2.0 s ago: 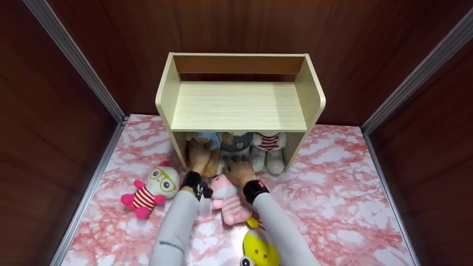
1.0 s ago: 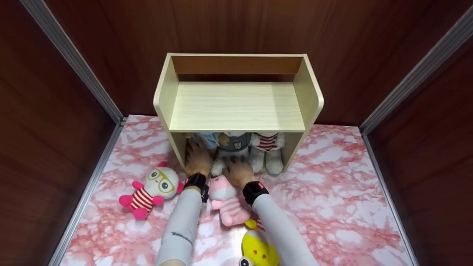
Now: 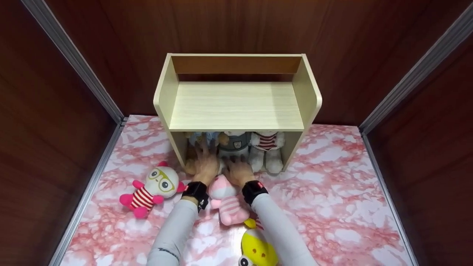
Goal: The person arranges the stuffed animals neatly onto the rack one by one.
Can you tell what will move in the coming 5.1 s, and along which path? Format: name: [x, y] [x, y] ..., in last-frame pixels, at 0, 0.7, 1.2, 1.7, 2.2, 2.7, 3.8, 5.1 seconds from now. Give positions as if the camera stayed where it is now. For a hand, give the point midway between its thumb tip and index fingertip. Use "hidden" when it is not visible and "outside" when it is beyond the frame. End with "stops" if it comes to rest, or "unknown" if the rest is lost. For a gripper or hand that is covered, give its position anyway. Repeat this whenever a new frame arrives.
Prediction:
yellow frog plush: [258, 243] [258, 243] [258, 243] [258, 243] [258, 243] [258, 243] [267, 236] [262, 183]
left hand: [219, 145] [222, 153] [222, 157] [221, 164] [217, 169] [220, 171] [220, 172] [234, 172]
right hand: [228, 161] [232, 158] [252, 159] [279, 174] [291, 182] [284, 189] [275, 205] [287, 171]

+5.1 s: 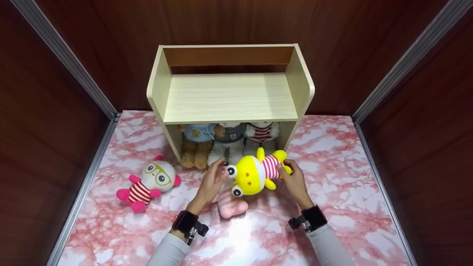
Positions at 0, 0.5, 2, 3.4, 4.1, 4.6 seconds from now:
yellow frog plush: [258, 172] [257, 160] [250, 156] [267, 133] [271, 81] [270, 64]
left hand: [230, 163] [238, 163] [240, 142] [230, 153] [234, 164] [235, 167]
right hand: [283, 160] [285, 161] [264, 163] [278, 137] [283, 89] [284, 73]

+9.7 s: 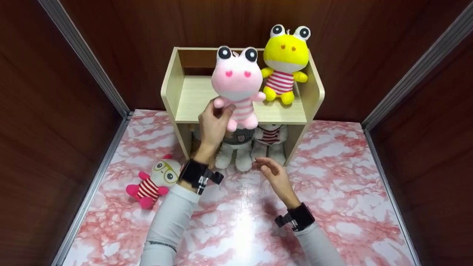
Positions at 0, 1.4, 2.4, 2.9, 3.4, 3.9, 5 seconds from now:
pink frog plush: [237, 87] [244, 63] [239, 64] stops
left hand: [233, 100] [238, 72] [219, 79] [212, 100] [198, 129] [169, 142] [167, 166]

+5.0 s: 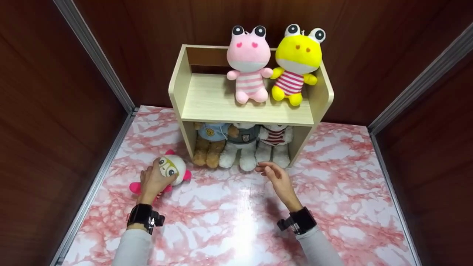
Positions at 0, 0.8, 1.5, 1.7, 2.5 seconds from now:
pink and white panda plush with glasses: [162, 177] [211, 165] [232, 162] [240, 161] [239, 151]
left hand: [172, 164] [218, 162] [240, 162] [233, 161] [229, 157]
right hand: [266, 164] [252, 157] [255, 154] [263, 149] [275, 137]

